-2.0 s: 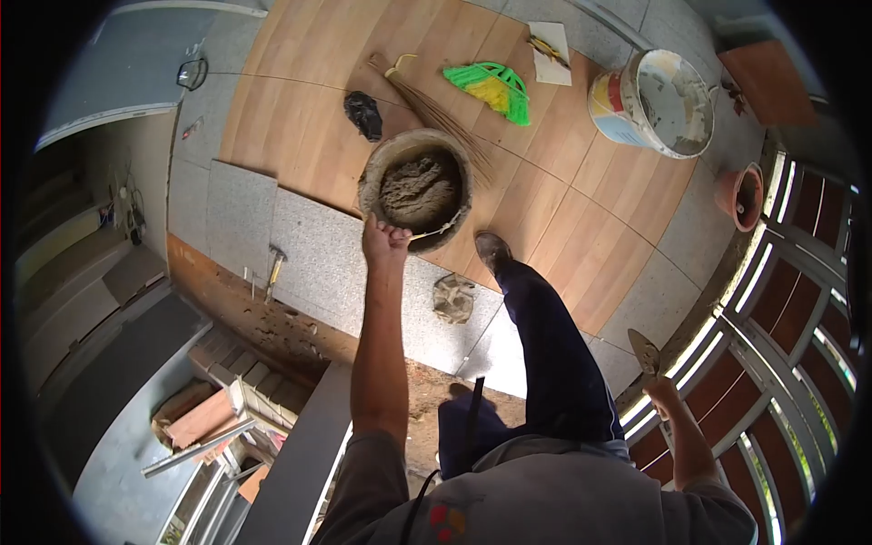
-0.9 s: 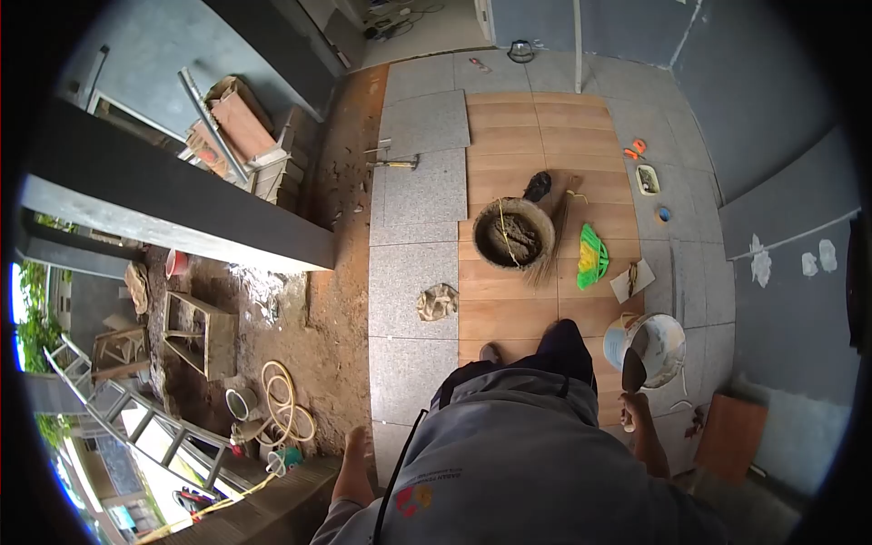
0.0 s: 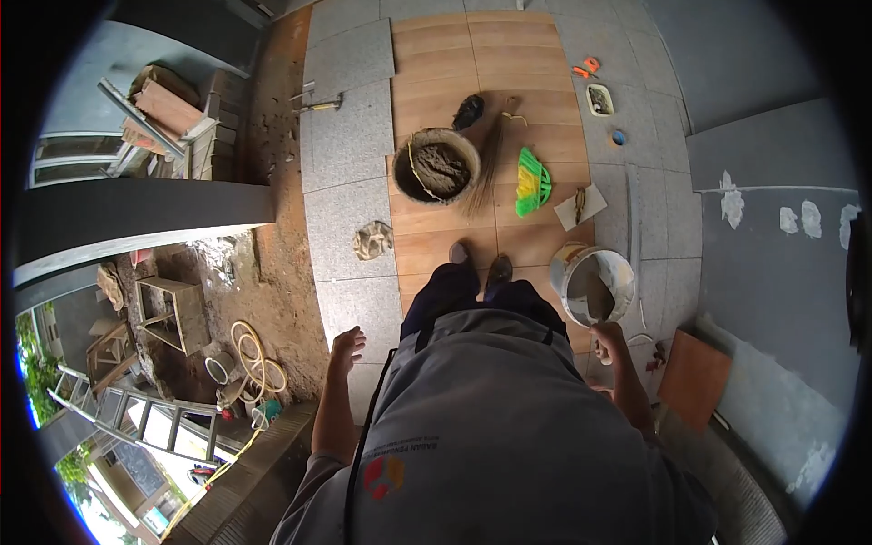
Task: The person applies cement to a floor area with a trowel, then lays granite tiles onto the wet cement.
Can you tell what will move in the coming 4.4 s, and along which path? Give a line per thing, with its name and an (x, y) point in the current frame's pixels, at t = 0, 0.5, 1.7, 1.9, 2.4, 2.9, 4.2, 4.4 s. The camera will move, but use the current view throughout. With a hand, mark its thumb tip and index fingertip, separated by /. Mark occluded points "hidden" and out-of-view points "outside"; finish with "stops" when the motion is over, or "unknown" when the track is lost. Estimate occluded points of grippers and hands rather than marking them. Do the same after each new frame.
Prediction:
pointed cement trowel: (599, 300) (595, 275) (631, 278) (631, 273) (636, 226) (615, 103) (458, 78) (457, 87)
left hand: (357, 327)/(361, 333) (354, 259)/(360, 267) (402, 196)/(404, 209) (406, 187)/(408, 198) (409, 192)/(409, 208) (406, 160)/(410, 174) (455, 114)/(445, 126) (457, 118)/(454, 131)
right hand: (591, 332)/(597, 337) (588, 310)/(593, 316) (625, 309)/(628, 315) (625, 303)/(628, 309) (634, 249)/(641, 255) (629, 126)/(634, 129) (467, 87)/(474, 88) (467, 97)/(474, 97)

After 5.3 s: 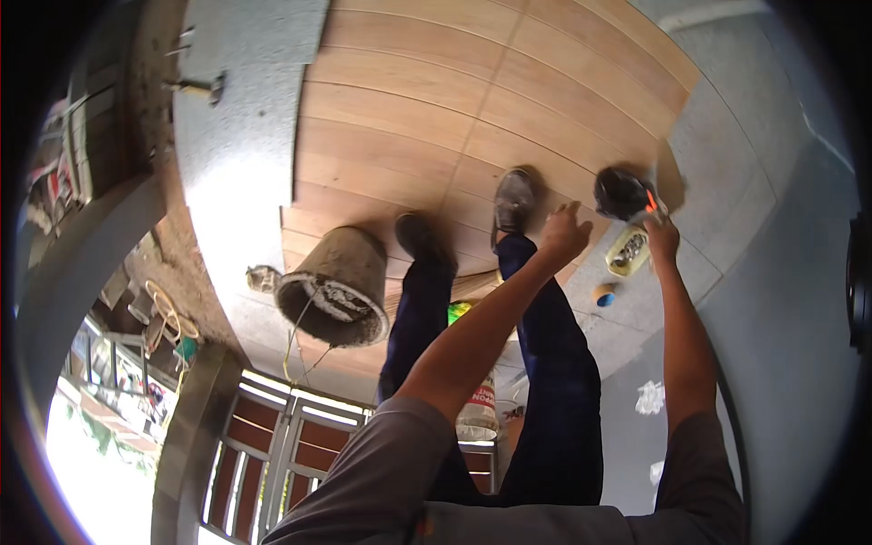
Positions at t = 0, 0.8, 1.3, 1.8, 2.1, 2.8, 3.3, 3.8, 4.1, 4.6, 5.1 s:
cement bucket with yellow handle: (335, 289) (333, 301) (336, 295) (332, 291) (336, 252) (400, 10) (396, 1) (397, 8) (395, 4) outside hidden
pointed cement trowel: (666, 180) (667, 308) (662, 383) (662, 420) (697, 392) (770, 368) hidden hidden hidden hidden hidden
left hand: (584, 222)/(576, 206) (287, 357)/(291, 361) (319, 360)/(323, 361) (316, 351)/(322, 350) (301, 312)/(310, 313) outside outside outside outside unknown
right hand: (646, 219)/(654, 211) (655, 371)/(662, 372) (642, 445)/(648, 446) (642, 467)/(648, 467) (669, 448)/(675, 449) (733, 429)/(737, 433) (832, 344)/(832, 346) unknown

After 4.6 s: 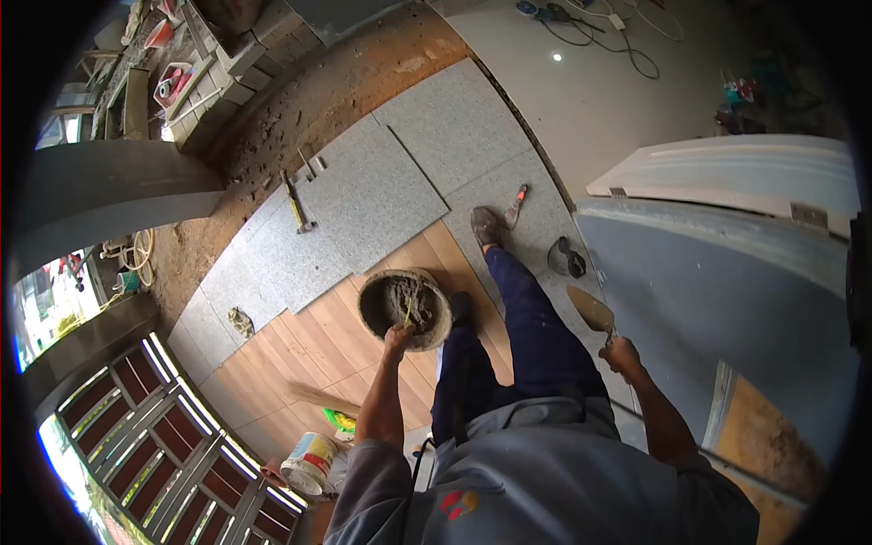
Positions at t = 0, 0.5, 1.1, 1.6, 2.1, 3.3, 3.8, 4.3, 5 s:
cement bucket with yellow handle: (405, 308) (430, 241) (455, 113) (445, 97) (444, 97) (440, 106) stops
pointed cement trowel: (591, 311) (610, 299) (617, 312) (608, 276) (617, 181) (458, 53) (436, 88) (443, 69) (440, 85)
left hand: (413, 325)/(414, 329) (412, 272)/(421, 255) (442, 102)/(438, 106) (404, 95)/(410, 95) (404, 103)/(411, 107) (406, 131)/(409, 144) (400, 134)/(411, 151) (405, 137)/(411, 140) (400, 129)/(404, 132)
right hand: (604, 354)/(609, 355) (622, 340)/(628, 343) (619, 354)/(627, 356) (615, 315)/(620, 322) (628, 216)/(634, 221) (489, 51)/(489, 54) (456, 86)/(457, 85) (461, 71)/(466, 72) (463, 79)/(463, 77)

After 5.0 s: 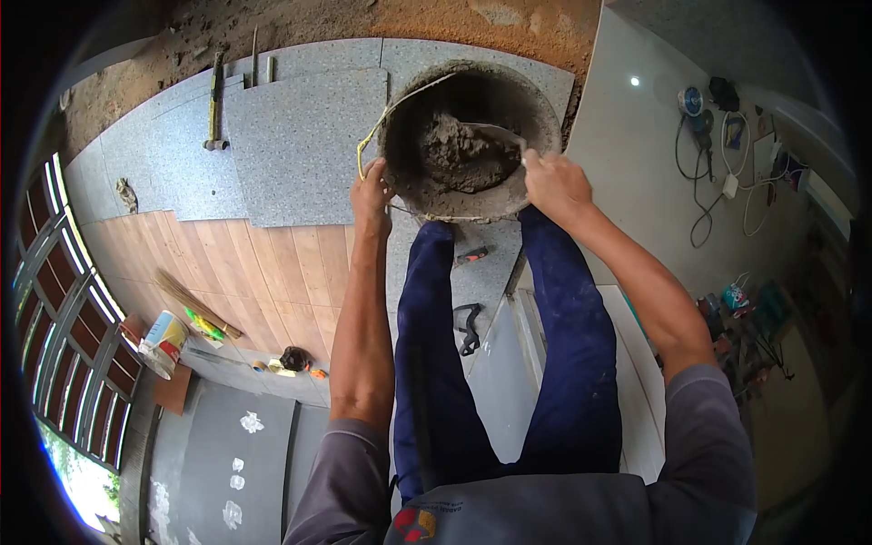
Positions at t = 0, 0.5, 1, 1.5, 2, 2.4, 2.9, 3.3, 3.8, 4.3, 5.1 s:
cement bucket with yellow handle: (469, 142) (469, 141) (469, 142) (469, 143) (469, 143) (469, 143) (469, 143) (469, 141) (469, 142) (479, 137) (482, 123)
pointed cement trowel: (496, 139) (480, 140) (478, 167) (548, 158) (599, 17) outside (566, 86) (502, 120) (470, 154) (506, 169) outside
left hand: (380, 161)/(387, 158) (382, 160)/(387, 160) (375, 159)/(387, 157) (386, 210)/(366, 208) (460, 207)/(437, 190) (456, 198)/(432, 185) (357, 169)/(350, 172) (370, 150)/(384, 170) (375, 150)/(382, 175) (378, 225)/(377, 217) (502, 207)/(494, 202)
right hand: (534, 171)/(536, 163) (478, 161)/(484, 163) (493, 190)/(493, 191) (579, 189)/(570, 181) (608, 42)/(602, 46) outside/(598, 1) (611, 149)/(612, 137) (506, 152)/(513, 155) (481, 166)/(487, 168) (522, 193)/(527, 203) outside

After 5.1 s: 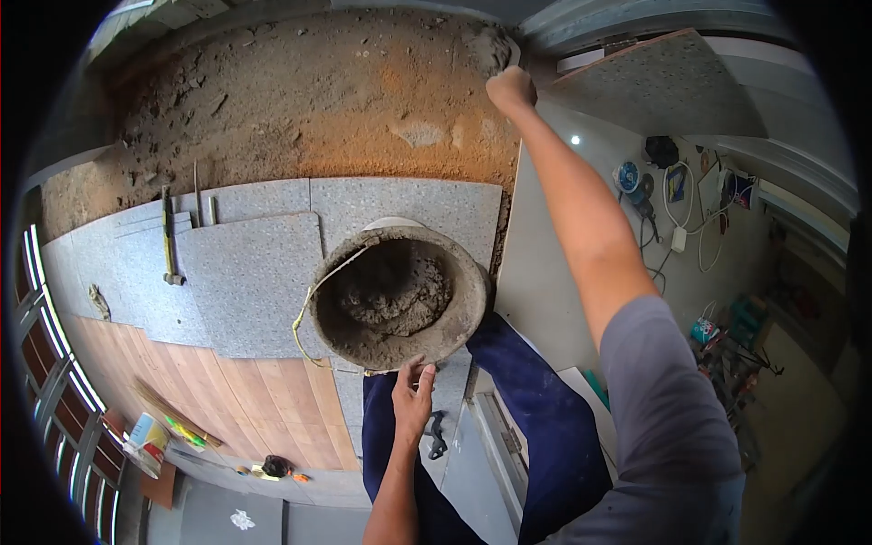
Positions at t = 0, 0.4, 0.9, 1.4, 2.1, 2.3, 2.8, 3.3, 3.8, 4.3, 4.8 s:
pointed cement trowel: (508, 53) (516, 85) (442, 269) (406, 315) (427, 343) (455, 313) (497, 135) (481, 200) (413, 277) (400, 328) (399, 334)
left hand: (430, 368)/(424, 359) (361, 367)/(362, 359) (345, 361)/(329, 352) (349, 365)/(339, 349) (342, 360)/(338, 349) (341, 359)/(338, 348) (339, 360)/(336, 349) (335, 362)/(337, 349) (340, 364)/(339, 349) (331, 363)/(341, 351) (323, 363)/(337, 351)
right hand: (497, 80)/(503, 85) (532, 152)/(541, 145) (456, 308)/(462, 298) (414, 329)/(420, 327) (439, 367)/(442, 368) (470, 346)/(468, 334) (490, 156)/(494, 162) (504, 288)/(515, 262) (423, 305)/(429, 301) (413, 344)/(419, 339) (425, 351)/(425, 345)

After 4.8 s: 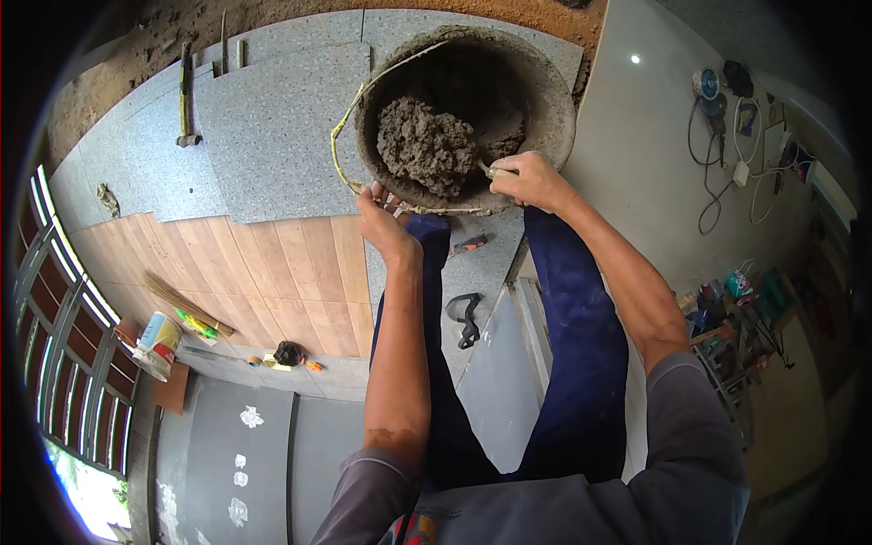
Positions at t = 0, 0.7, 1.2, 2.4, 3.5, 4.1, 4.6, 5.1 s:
pointed cement trowel: (467, 161) (579, 83) outside (472, 127) (582, 8) (589, 18) (481, 89) (481, 151)
right hand: (499, 185)/(498, 181) (618, 132)/(604, 125) outside (486, 150)/(490, 149) (607, 40)/(609, 41) (645, 106)/(644, 83) (496, 110)/(501, 109) (506, 167)/(511, 165)

